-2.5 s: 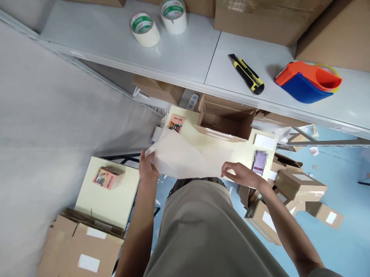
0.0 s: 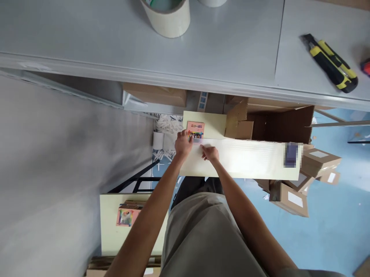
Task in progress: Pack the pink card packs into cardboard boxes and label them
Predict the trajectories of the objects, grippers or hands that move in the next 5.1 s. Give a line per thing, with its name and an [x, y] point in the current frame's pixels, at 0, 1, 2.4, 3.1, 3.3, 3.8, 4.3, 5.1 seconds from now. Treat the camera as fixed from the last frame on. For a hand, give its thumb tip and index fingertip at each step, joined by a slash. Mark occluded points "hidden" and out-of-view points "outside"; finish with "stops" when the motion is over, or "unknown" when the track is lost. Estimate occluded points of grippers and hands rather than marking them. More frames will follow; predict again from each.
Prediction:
white foam wrap sheet: [237, 158] [237, 158] [234, 158] [229, 157] [229, 158] [221, 158] [219, 158] [311, 204]
pink card pack: [195, 132] [244, 168] [255, 153] [251, 155] [252, 154] [244, 155] [235, 157] [237, 159]
yellow and black utility knife: [332, 64] [332, 64] [332, 64] [332, 64] [332, 64] [332, 64] [332, 64] [316, 52]
left hand: [193, 138]/[189, 133] [238, 164]/[232, 165] [246, 156]/[244, 158] [243, 158]/[244, 157] [249, 164]/[246, 159] [244, 166]/[241, 163] [232, 171]/[229, 168] outside
right hand: [201, 145]/[203, 155] [253, 163]/[243, 165] [250, 165]/[248, 165] [254, 154]/[254, 152] [255, 155]/[255, 151] [241, 155]/[244, 147] [232, 161]/[234, 148] [359, 46]/[324, 40]

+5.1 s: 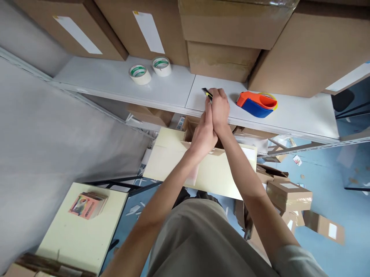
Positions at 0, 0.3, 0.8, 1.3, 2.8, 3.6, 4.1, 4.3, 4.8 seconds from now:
white foam wrap sheet: [173, 165] [173, 165] [171, 165] [170, 166] [172, 165] [191, 170] stops
yellow and black utility knife: [209, 95] [212, 97] [200, 180] [194, 168] [181, 184] [193, 180] [210, 115] [210, 96] [214, 99]
left hand: [218, 123]/[216, 101] [212, 129]/[212, 112] [180, 171]/[184, 164] [181, 169]/[186, 158] [181, 169]/[187, 156] [181, 173]/[185, 163] [200, 138]/[203, 140] [198, 121]/[203, 123] [177, 159]/[182, 157]
right hand: [214, 93]/[206, 90] [221, 96]/[212, 94] [195, 181]/[200, 175] [188, 170]/[194, 166] [181, 190]/[181, 183] [190, 186]/[195, 175] [211, 123]/[214, 111] [213, 101]/[214, 96] [200, 141]/[198, 138]

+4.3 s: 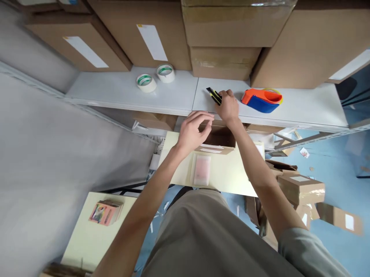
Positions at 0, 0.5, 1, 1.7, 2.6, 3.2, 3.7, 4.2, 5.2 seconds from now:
white foam wrap sheet: [202, 171] [202, 171] [204, 169] [215, 164] [227, 170] [220, 173] [213, 173] [214, 157] [204, 131]
pink card pack: [202, 169] [202, 169] [204, 168] [217, 163] [227, 169] [218, 172] [213, 171] [215, 155] [204, 132]
left hand: [209, 121]/[214, 122] [188, 160]/[192, 158] [200, 171]/[200, 167] [209, 170]/[208, 167] [224, 182]/[225, 169] [210, 173]/[209, 165] [208, 175]/[209, 166] [210, 164]/[209, 156] [210, 141]/[208, 142]
right hand: [218, 102]/[219, 96] [212, 140]/[209, 138] [208, 170]/[209, 170] [221, 168]/[220, 165] [232, 170]/[227, 176] [232, 171]/[222, 171] [223, 173]/[221, 167] [212, 170]/[223, 153] [218, 134]/[210, 123]

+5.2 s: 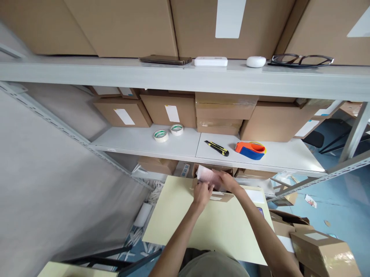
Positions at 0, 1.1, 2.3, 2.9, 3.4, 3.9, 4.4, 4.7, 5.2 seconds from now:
white foam wrap sheet: [206, 175] [202, 216] hidden hidden hidden hidden hidden hidden hidden
pink card pack: [207, 176] [203, 217] hidden hidden hidden hidden hidden hidden hidden
cardboard box with white labels: [214, 187] [208, 213] [209, 215] [208, 215] [216, 216] stops
orange and blue tape dispenser: [251, 151] [251, 151] [251, 151] [251, 151] [251, 151] [251, 151] [248, 150] [250, 149] [232, 197]
left hand: [212, 185]/[210, 187] [193, 233]/[199, 230] [193, 218]/[190, 205] [192, 216]/[189, 203] [196, 215]/[198, 207] [196, 212]/[197, 206] [234, 174]/[235, 165] [241, 175]/[243, 167] [224, 213]/[221, 208]
right hand: [220, 178]/[212, 168] [234, 220]/[234, 215] [232, 210]/[236, 199] [229, 208]/[229, 203] [236, 216]/[236, 211] [236, 215]/[234, 212] [251, 155]/[254, 146] [250, 155]/[252, 149] [229, 206]/[232, 200]

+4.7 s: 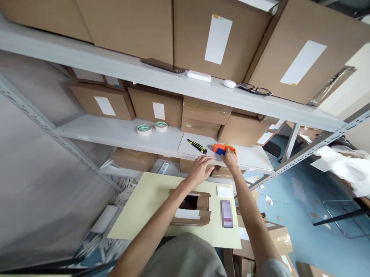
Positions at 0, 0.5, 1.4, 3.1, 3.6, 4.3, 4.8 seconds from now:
cardboard box with white labels: [191, 208] [191, 208] [191, 208] hidden [171, 209] [186, 210] [198, 210]
orange and blue tape dispenser: [224, 150] [204, 187] [190, 211] [169, 199] [166, 208] [194, 210] [198, 211]
left hand: [213, 167]/[215, 160] [196, 198]/[195, 195] [176, 201]/[180, 203] unknown
right hand: [223, 154]/[225, 150] [202, 192]/[204, 189] [189, 220]/[192, 212] [164, 200]/[173, 201] [160, 208]/[173, 206] [185, 214]/[199, 211] [189, 215]/[198, 211]

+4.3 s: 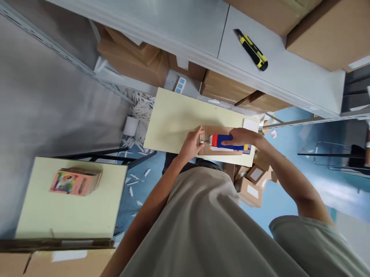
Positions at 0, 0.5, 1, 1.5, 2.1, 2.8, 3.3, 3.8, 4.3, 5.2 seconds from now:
cardboard box with white labels: [219, 141] [226, 141] [223, 140] [223, 140] [226, 141] [260, 149] [235, 142] [226, 140] [222, 125] [217, 124]
orange and blue tape dispenser: [228, 142] [229, 142] [277, 145] [262, 146] [255, 143] [305, 67] [293, 70] stops
left hand: [203, 144]/[202, 125] [203, 136]/[201, 135] [204, 136]/[202, 134] [205, 135]/[202, 134] [207, 132]/[204, 129] [306, 101]/[334, 81] [218, 130]/[213, 121] [210, 139]/[205, 143] [202, 139]/[201, 140] [201, 124]/[209, 117]
right hand: [220, 146]/[232, 144] [222, 146]/[228, 142] [269, 146]/[277, 149] [257, 148]/[262, 145] [257, 144]/[259, 145] [307, 80]/[306, 71] [270, 119]/[272, 110] [240, 142]/[240, 146] [239, 141]/[237, 142] [241, 151]/[239, 148]

